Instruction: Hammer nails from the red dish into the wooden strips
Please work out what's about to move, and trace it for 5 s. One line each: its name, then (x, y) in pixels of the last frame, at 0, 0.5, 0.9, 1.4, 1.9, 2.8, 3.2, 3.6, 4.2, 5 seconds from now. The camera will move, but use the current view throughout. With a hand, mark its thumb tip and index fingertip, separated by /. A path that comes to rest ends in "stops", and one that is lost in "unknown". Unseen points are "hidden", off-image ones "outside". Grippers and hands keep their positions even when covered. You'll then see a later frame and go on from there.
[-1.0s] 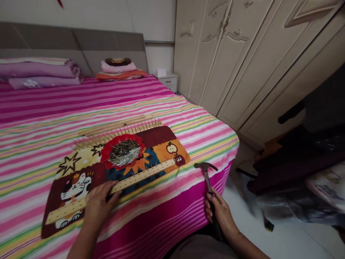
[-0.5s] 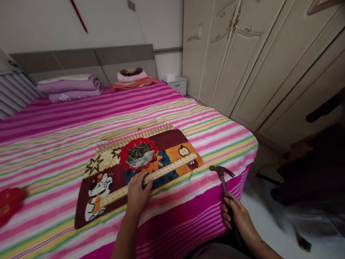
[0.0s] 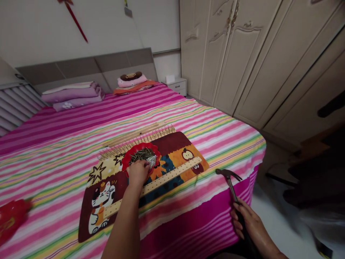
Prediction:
claw hammer: (235, 199) (235, 199) (235, 200) (236, 202) (237, 201) (180, 185) (212, 202) (222, 205) (221, 205) (222, 208)
metal nail: hidden (141, 165) (144, 171) (156, 176) (160, 173) (160, 176) hidden hidden hidden hidden
metal nail: hidden hidden hidden hidden hidden hidden hidden hidden (147, 163) (156, 177)
left hand: (148, 165)/(148, 165) (142, 165)/(142, 168) (143, 173)/(143, 169) (158, 175)/(156, 173) (161, 173)/(159, 174) (162, 176)/(163, 179) (154, 174)/(156, 173) (149, 166)/(151, 166) (147, 163)/(148, 166) (158, 175)/(157, 175)
right hand: (232, 201)/(231, 199) (232, 201)/(231, 198) (231, 202)/(231, 201) (232, 202)/(232, 201) (232, 202)/(232, 202) (188, 195)/(175, 178) (216, 217)/(207, 196) (223, 215)/(218, 198) (221, 213)/(216, 198) (222, 213)/(216, 198)

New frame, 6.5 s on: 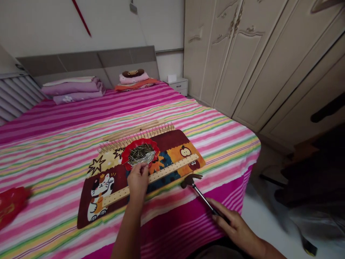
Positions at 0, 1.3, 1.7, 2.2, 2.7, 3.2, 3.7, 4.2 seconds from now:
claw hammer: (207, 203) (210, 204) (210, 204) (211, 204) (198, 194) (171, 184) (206, 206) (205, 203)
left hand: (148, 166)/(149, 165) (147, 179)/(145, 174) (150, 175)/(147, 174) (153, 171)/(151, 173) (153, 174)/(152, 177) (153, 174)/(153, 178) (141, 166)/(142, 165) (139, 162)/(139, 164)
right hand: (213, 215)/(204, 199) (212, 210)/(206, 196) (212, 210)/(206, 196) (212, 209)/(206, 196) (205, 205)/(194, 187) (180, 194)/(168, 176) (211, 216)/(202, 202) (210, 212)/(202, 200)

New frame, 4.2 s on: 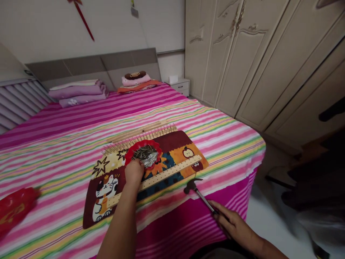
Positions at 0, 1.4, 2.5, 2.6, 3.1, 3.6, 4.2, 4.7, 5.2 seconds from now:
claw hammer: (209, 205) (210, 207) (168, 184) (168, 184) (210, 210) (209, 205) (210, 207) stops
metal nail: hidden hidden hidden hidden hidden hidden (140, 174) (157, 218) (153, 215)
left hand: (141, 164)/(142, 165) (152, 174)/(150, 173) (152, 177)/(154, 179) (152, 177)/(154, 179) (144, 167)/(146, 166) (141, 164)/(142, 167) (140, 175)/(137, 172) (151, 205)/(153, 203) (152, 216)/(154, 218)
right hand: (213, 214)/(206, 202) (214, 214)/(207, 200) (174, 191)/(162, 176) (177, 194)/(165, 178) (216, 219)/(206, 206) (214, 213)/(206, 201) stops

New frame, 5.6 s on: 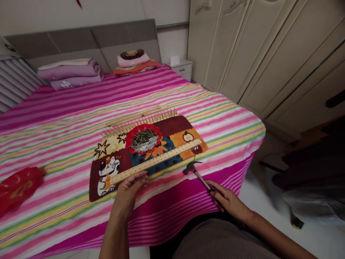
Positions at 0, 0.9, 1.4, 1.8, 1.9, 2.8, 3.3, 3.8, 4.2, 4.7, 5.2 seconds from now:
claw hammer: (207, 186) (207, 186) (193, 181) (166, 166) (168, 167) (204, 184) (204, 184) (205, 185) (204, 185) (199, 184) (160, 166)
metal nail: (147, 176) (147, 159) (149, 161) (148, 162) (148, 161) hidden hidden hidden hidden hidden hidden
metal nail: hidden hidden hidden hidden hidden hidden (136, 152) (139, 161) (142, 160) (144, 162) (144, 162)
left hand: (146, 178)/(146, 173) (148, 158)/(146, 158) (149, 160)/(150, 161) (149, 161)/(150, 163) (149, 161)/(150, 163) (143, 148)/(144, 151) (138, 151)/(135, 149) (141, 160)/(138, 160) (143, 159)/(142, 159) (144, 162)/(145, 162) (144, 162)/(146, 163)
right hand: (211, 191)/(204, 181) (210, 190)/(205, 181) (200, 191)/(190, 178) (173, 173)/(161, 159) (177, 176)/(166, 162) (209, 190)/(201, 181) (208, 190)/(201, 181) (209, 190)/(202, 180) (208, 190)/(202, 180) (203, 191)/(195, 179) (168, 173)/(156, 160)

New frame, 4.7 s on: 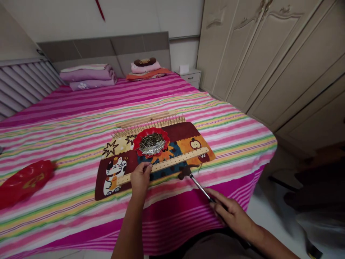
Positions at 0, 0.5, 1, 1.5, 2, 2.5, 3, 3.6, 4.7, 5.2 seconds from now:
claw hammer: (205, 194) (168, 171) (204, 197) (210, 193) (211, 193) (211, 195) (211, 196) (164, 173) (211, 193) (211, 194)
metal nail: hidden hidden hidden hidden (140, 156) (144, 166) (145, 166) (146, 168) hidden hidden
left hand: (150, 165)/(151, 166) (150, 165)/(151, 167) (147, 163)/(147, 161) (152, 152)/(152, 154) (142, 157)/(139, 156) (145, 164)/(142, 165) (146, 166)/(145, 166) (146, 167)/(147, 169) (150, 152)/(151, 153) (145, 148)/(144, 147)
right hand: (210, 201)/(201, 187) (175, 179)/(164, 164) (212, 205)/(199, 192) (215, 199)/(207, 189) (215, 201)/(208, 190) (216, 201)/(209, 190) (215, 202)/(207, 191) (172, 181)/(160, 165) (216, 198)/(208, 189) (216, 199)/(208, 190)

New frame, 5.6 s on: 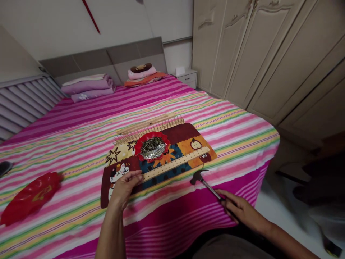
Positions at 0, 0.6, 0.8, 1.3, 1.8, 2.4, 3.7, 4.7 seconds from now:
claw hammer: (217, 195) (217, 195) (216, 194) (216, 195) (217, 195) (206, 200) (215, 195) (215, 195)
left hand: (142, 175)/(141, 172) (135, 172)/(136, 171) (139, 168)/(140, 168) (141, 170)/(137, 170) (145, 171)/(142, 171) (145, 173)/(146, 174) (149, 157)/(152, 157) (145, 154)/(142, 152)
right hand: (221, 199)/(213, 190) (220, 200)/(214, 190) (220, 200)/(214, 191) (221, 200)/(214, 190) (221, 200)/(214, 190) (212, 208)/(201, 194) (220, 201)/(210, 192) (218, 200)/(210, 190)

